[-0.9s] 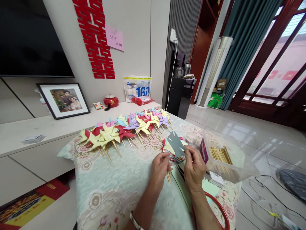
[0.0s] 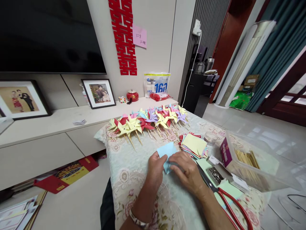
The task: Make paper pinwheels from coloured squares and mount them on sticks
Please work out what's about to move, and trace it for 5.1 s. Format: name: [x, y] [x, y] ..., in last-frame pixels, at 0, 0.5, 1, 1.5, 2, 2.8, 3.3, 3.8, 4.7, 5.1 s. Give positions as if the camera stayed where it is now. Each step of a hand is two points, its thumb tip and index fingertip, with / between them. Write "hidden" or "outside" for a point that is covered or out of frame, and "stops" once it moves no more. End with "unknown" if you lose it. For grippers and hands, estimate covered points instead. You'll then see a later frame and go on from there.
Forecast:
light blue paper square: [167, 154] [173, 155] [175, 158] [174, 158] [177, 160] [176, 156] [178, 155] [171, 159] [161, 165] [160, 165]
left hand: [171, 153]/[168, 150] [173, 153]/[169, 148] [176, 155]/[174, 151] [174, 156]/[171, 154] [176, 156]/[175, 153] [178, 155]/[176, 155] [179, 155]/[176, 156] [171, 167]/[171, 160] [161, 180]/[163, 172] [164, 188]/[164, 174]
right hand: [173, 163]/[170, 161] [183, 152]/[182, 147] [180, 155]/[182, 148] [180, 154]/[180, 149] [180, 155]/[179, 149] [178, 158]/[178, 154] [179, 157]/[181, 154] [178, 155]/[178, 149] [170, 170]/[167, 165] [170, 166]/[169, 164]

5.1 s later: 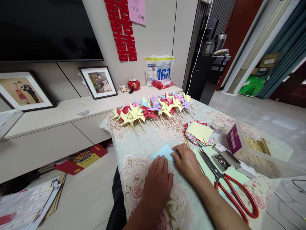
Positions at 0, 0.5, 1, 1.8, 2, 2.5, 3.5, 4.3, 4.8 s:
left hand: [168, 173]/[168, 160] [169, 174]/[169, 161] [170, 175]/[168, 160] [168, 173]/[166, 160] [170, 173]/[167, 160] [169, 173]/[167, 160] [163, 151]/[164, 153] [164, 157]/[165, 155] [163, 158]/[165, 155]
right hand: [174, 153]/[173, 151] [175, 154]/[173, 153] [171, 156]/[170, 157] [170, 156]/[170, 155] [171, 157]/[169, 154] [177, 152]/[174, 150] [170, 153]/[172, 155] [170, 157]/[165, 158] [169, 157]/[167, 161]

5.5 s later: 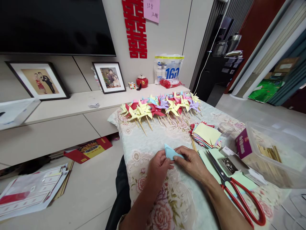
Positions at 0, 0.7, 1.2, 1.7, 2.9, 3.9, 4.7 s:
light blue paper square: [171, 153] [177, 161] [174, 161] [171, 157] [173, 157] [175, 161] [176, 148]
left hand: [172, 158]/[171, 153] [173, 165]/[174, 153] [165, 173]/[170, 164] [171, 180]/[172, 166] [174, 183]/[174, 167] [170, 182]/[175, 167] [171, 144]/[174, 144]
right hand: [174, 156]/[175, 159] [174, 157]/[173, 150] [172, 156]/[172, 150] [174, 156]/[171, 147] [179, 163]/[172, 155] [181, 156]/[176, 153] [179, 152]/[177, 148]

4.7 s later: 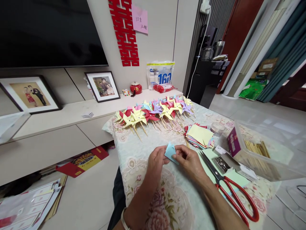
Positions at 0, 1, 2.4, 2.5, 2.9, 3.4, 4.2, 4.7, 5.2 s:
light blue paper square: [170, 152] [169, 155] [175, 158] [175, 158] [172, 158] [175, 163] [171, 192] [171, 215] [171, 221]
left hand: [164, 148]/[168, 148] [167, 154]/[165, 145] [174, 156]/[165, 144] [172, 155]/[166, 146] [170, 156]/[167, 150] [166, 152]/[170, 152] [169, 186]/[166, 177] [171, 210]/[166, 214] [166, 219]/[166, 215]
right hand: [174, 155]/[172, 151] [181, 149]/[179, 142] [176, 152]/[176, 144] [175, 153]/[175, 144] [175, 153]/[174, 146] [179, 156]/[178, 155] [169, 182]/[169, 161] [176, 204]/[174, 196] [235, 208]/[231, 195]

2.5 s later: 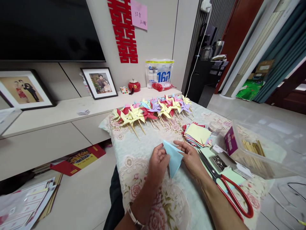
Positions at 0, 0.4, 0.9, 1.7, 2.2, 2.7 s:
light blue paper square: [173, 157] [170, 157] [173, 161] [169, 191] [168, 213] [168, 220]
left hand: [170, 154]/[164, 145] [168, 154]/[165, 149] [164, 151]/[168, 151] [167, 184]/[164, 176] [168, 209]/[164, 212] [164, 217]/[163, 214]
right hand: [173, 151]/[174, 143] [174, 152]/[172, 144] [177, 155]/[176, 154] [167, 181]/[167, 159] [173, 202]/[172, 194] [231, 205]/[227, 192]

